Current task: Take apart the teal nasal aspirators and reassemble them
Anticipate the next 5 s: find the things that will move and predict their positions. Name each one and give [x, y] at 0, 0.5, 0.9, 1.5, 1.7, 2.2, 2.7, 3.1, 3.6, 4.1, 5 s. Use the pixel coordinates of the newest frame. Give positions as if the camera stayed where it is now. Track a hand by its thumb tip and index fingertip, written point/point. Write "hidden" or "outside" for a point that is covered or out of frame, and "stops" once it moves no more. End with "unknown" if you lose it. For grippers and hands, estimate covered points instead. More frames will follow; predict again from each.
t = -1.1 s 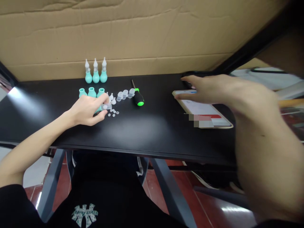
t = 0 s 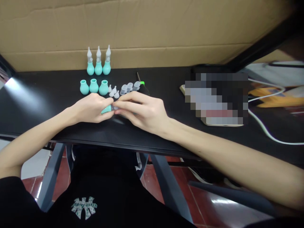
teal aspirator bulb with clear chamber: [107, 110] [107, 109] [108, 110] [107, 110] [107, 111] [108, 113] [109, 113] [107, 113] [108, 113] [110, 114] [112, 115]
left hand: [116, 111]/[106, 111] [117, 110]/[110, 112] [118, 112]/[104, 116] [117, 114]/[106, 116] [117, 115]/[106, 118] [117, 117]/[106, 119] [117, 119]/[104, 118] [117, 119]/[107, 120] [116, 121]/[107, 120] [116, 119]/[113, 120] [117, 120]/[109, 123]
right hand: [117, 111]/[110, 108] [120, 107]/[111, 106] [122, 108]/[114, 111] [119, 113]/[113, 111] [119, 114]/[114, 112] [118, 115]/[117, 118] [119, 116]/[120, 121] [118, 117]/[114, 117] [117, 121]/[117, 122] [120, 116]/[119, 117] [121, 117]/[122, 120]

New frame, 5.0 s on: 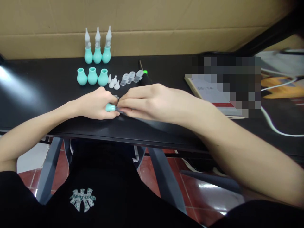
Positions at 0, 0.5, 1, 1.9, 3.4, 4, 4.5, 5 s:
teal aspirator bulb with clear chamber: [111, 108] [112, 108] [112, 107] [110, 107] [109, 104] [109, 103] [110, 105] [110, 101]
left hand: [116, 113]/[107, 116] [116, 113]/[107, 116] [115, 112]/[109, 116] [115, 112]/[110, 115] [117, 108]/[109, 112] [117, 107]/[102, 110] [116, 109]/[107, 112] [118, 104]/[107, 109]

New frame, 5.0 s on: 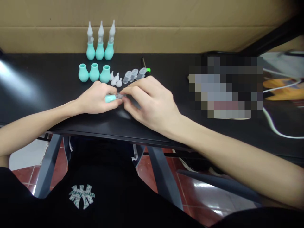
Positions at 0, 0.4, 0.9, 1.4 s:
left hand: [119, 101]/[108, 106] [120, 100]/[105, 105] [118, 99]/[111, 104] [123, 107]/[122, 105]
right hand: [124, 98]/[120, 97] [123, 99]/[122, 103] [121, 102]/[112, 100] [139, 76]/[150, 71]

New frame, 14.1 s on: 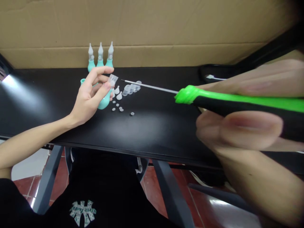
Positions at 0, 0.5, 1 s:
teal aspirator bulb with clear chamber: [106, 95] [111, 100] [113, 101]
left hand: [112, 83]/[114, 76] [114, 87]/[117, 79] [114, 87]/[114, 85]

